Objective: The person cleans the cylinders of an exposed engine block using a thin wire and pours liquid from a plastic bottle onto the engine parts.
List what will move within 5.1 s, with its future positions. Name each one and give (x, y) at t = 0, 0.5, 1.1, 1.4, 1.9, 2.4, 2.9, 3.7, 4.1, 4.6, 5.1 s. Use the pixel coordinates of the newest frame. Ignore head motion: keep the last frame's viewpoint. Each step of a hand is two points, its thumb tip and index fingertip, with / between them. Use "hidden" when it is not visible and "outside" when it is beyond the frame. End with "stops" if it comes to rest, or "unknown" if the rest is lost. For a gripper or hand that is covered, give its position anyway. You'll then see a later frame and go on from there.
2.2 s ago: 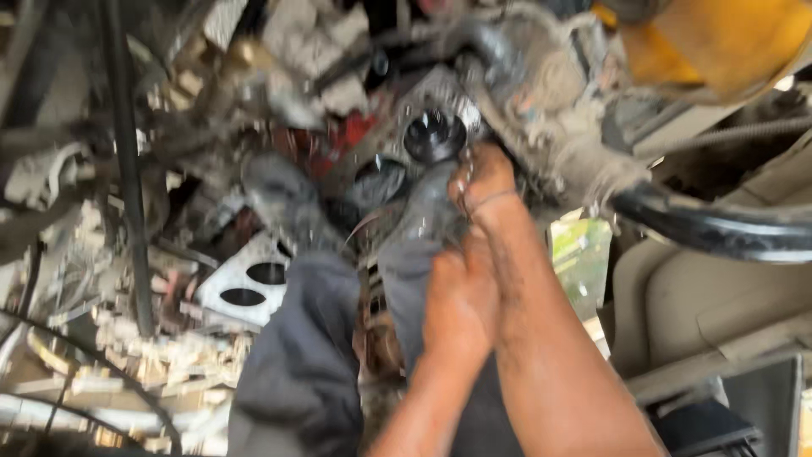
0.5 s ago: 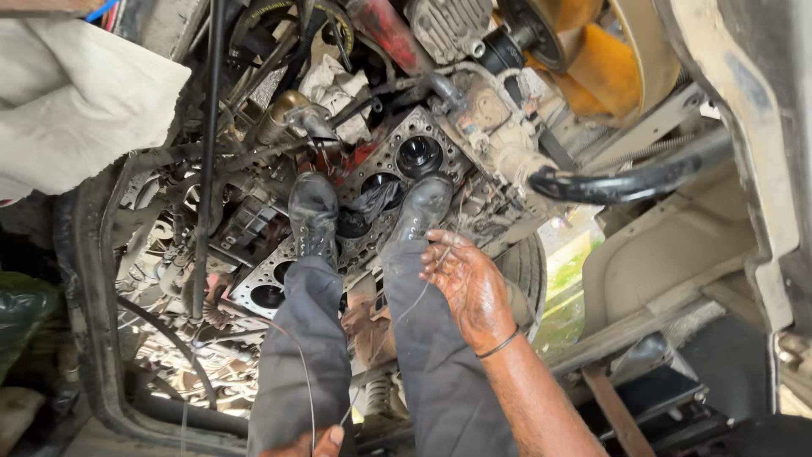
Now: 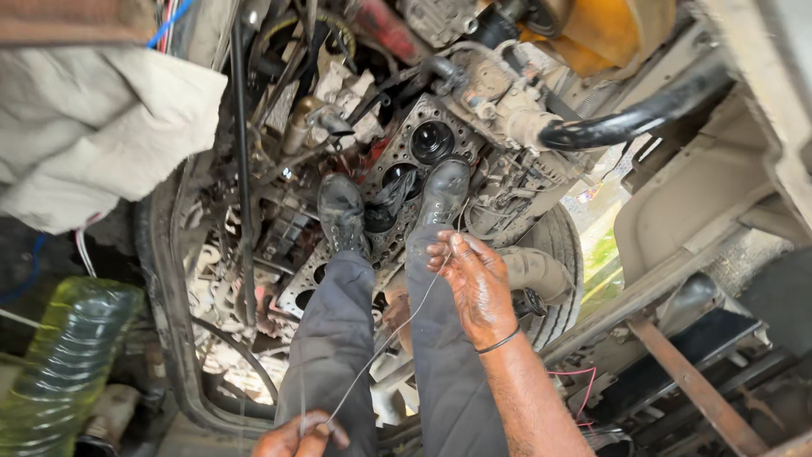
thin metal wire: (343, 400) (325, 396) (448, 304) (459, 293) (412, 256) (406, 261) (424, 235) (426, 235) (437, 218) (415, 218) (433, 213)
left hand: (319, 425)/(330, 439) (291, 413)/(298, 430) (463, 352)/(450, 356) (477, 328)/(468, 326) (433, 264)/(441, 268) (421, 266)/(427, 271) (439, 236)/(450, 241) (424, 232)/(437, 236) (444, 208)/(455, 214) (416, 214)/(426, 214) (429, 208)/(442, 209)
right hand: (458, 238)/(441, 237) (508, 220)/(486, 221) (512, 258)/(493, 261) (493, 243)/(473, 242) (429, 184)/(423, 181) (424, 198)/(417, 196) (455, 156)/(448, 152) (443, 147)/(437, 145) (460, 136)/(452, 141) (438, 148)/(428, 155) (448, 160)/(441, 160)

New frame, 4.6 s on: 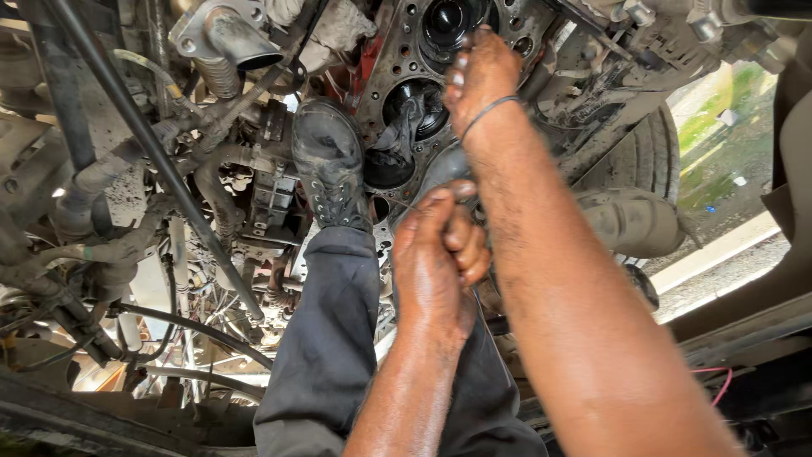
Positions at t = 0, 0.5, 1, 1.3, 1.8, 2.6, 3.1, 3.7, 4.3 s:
thin metal wire: (447, 184) (482, 175) (474, 126) (477, 152) (467, 174) (478, 155) (392, 229) (383, 295) (372, 375)
left hand: (446, 196)/(469, 193) (475, 185)/(505, 188) (467, 129)/(497, 120) (468, 158)/(492, 155) (482, 174)/(502, 180) (478, 150)/(509, 154) (386, 230)/(424, 242) (335, 399)/(373, 395) (334, 364)/(373, 357)
right hand: (486, 25)/(467, 43) (506, 51)/(493, 54) (531, 6)/(516, 16) (515, 12)/(501, 21) (495, 11)/(499, 25) (516, 20)/(502, 28) (551, 137)/(549, 146) outside outside

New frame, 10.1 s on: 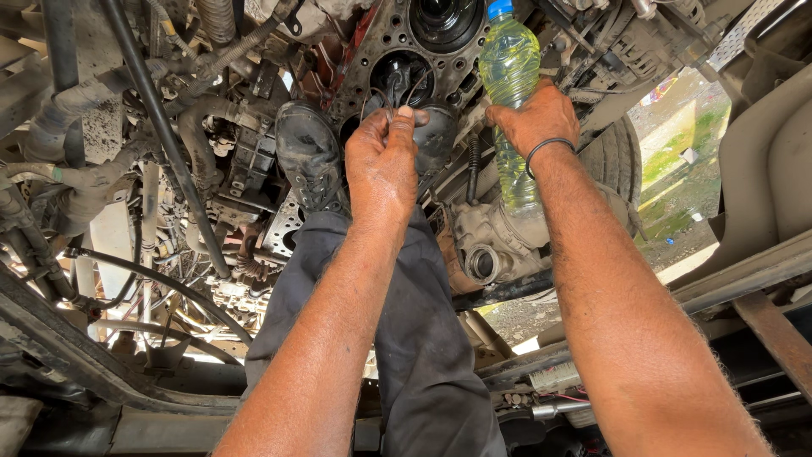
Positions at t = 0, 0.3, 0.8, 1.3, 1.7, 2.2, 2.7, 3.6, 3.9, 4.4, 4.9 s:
thin metal wire: (407, 96) (408, 97) (409, 99) (410, 100) (410, 99) (411, 101) (408, 101) (407, 103) (392, 110) (390, 126) (388, 139)
plastic bottle of yellow liquid with blue cap: (513, 102) (514, 102) (514, 103) (514, 102) (514, 103) (515, 102) (514, 100) (513, 102) (514, 85) (194, 263) outside
left hand: (407, 110)/(426, 123) (407, 108)/(428, 123) (408, 111)/(429, 123) (410, 112)/(430, 125) (409, 113)/(429, 126) (410, 112)/(431, 124) (408, 113)/(428, 126) (406, 115)/(428, 127) (399, 124)/(420, 138) (410, 188)/(416, 182) (388, 182)/(394, 183)
right hand: (490, 123)/(526, 98) (491, 124)/(526, 101) (491, 123)/(526, 98) (491, 122)/(527, 99) (492, 120)/(529, 100) (491, 118)/(529, 99) (491, 114)/(530, 100) (489, 120)/(527, 102) (482, 108)/(520, 63) (10, 320)/(68, 161) outside

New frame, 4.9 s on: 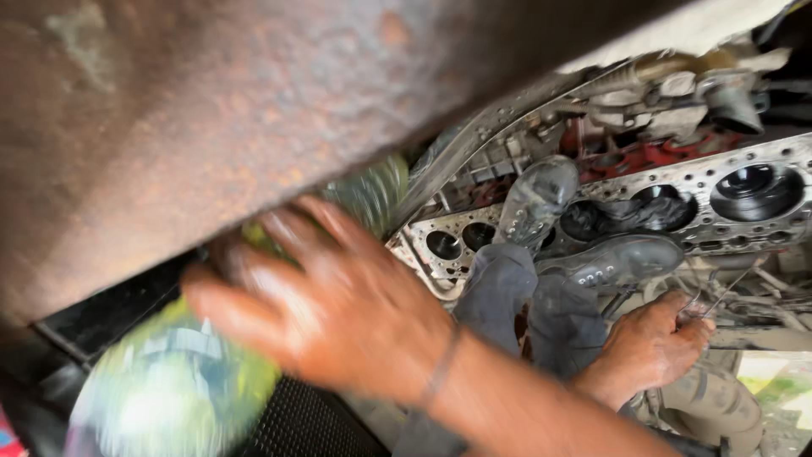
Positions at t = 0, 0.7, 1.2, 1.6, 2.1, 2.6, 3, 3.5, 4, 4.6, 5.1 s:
thin metal wire: (704, 302) (742, 349) (705, 298) (728, 310) (672, 293) (709, 327) (712, 317) (735, 317) (712, 318) (748, 350) (719, 318)
plastic bottle of yellow liquid with blue cap: (254, 305) (189, 284) (336, 225) hidden hidden hidden hidden hidden hidden hidden hidden
left hand: (681, 338)/(661, 326) (747, 386)/(729, 360) (716, 331)/(720, 335) (719, 325)/(723, 340) (692, 318)/(702, 340) (758, 360)/(748, 362) (772, 333)/(772, 354) (773, 331)/(771, 353) (756, 341)/(760, 363) (802, 359)/(804, 379) (768, 336)/(767, 353)
right hand: (218, 326)/(179, 290) (144, 333)/(70, 300) (688, 338)/(713, 316) outside (771, 178)/outside outside/(811, 225) outside outside outside outside outside

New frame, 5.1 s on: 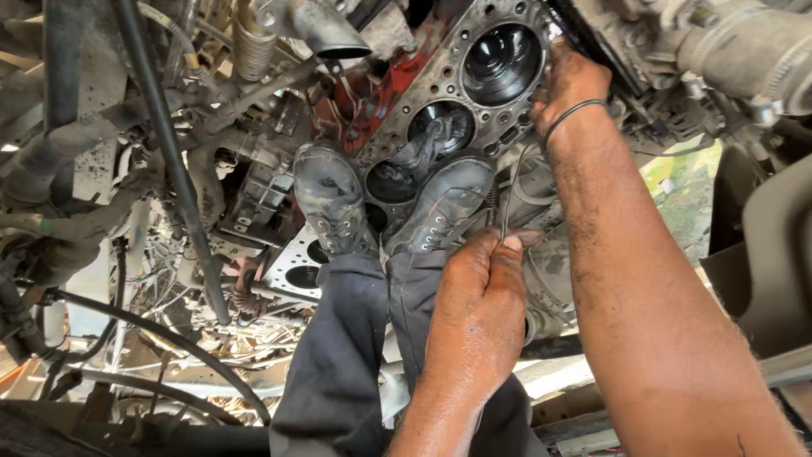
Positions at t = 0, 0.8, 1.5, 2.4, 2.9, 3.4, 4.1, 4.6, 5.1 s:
thin metal wire: (505, 226) (523, 243) (523, 217) (517, 202) (518, 201) (527, 196) (494, 181) (500, 176) (493, 165)
left hand: (509, 247)/(527, 255) (524, 262)/(535, 269) (520, 235)/(529, 230) (526, 200)/(544, 242) (532, 208)/(541, 250) (541, 197)/(555, 226) (546, 181)/(561, 207) (548, 184)/(569, 215) (539, 176)/(556, 225)
right hand: (558, 41)/(554, 58) (551, 56)/(546, 77) (547, 55)/(541, 64) (557, 52)/(554, 61) (546, 45)/(544, 56) (549, 41)/(545, 50) (553, 52)/(551, 67) (548, 52)/(544, 68) (557, 49)/(558, 69)

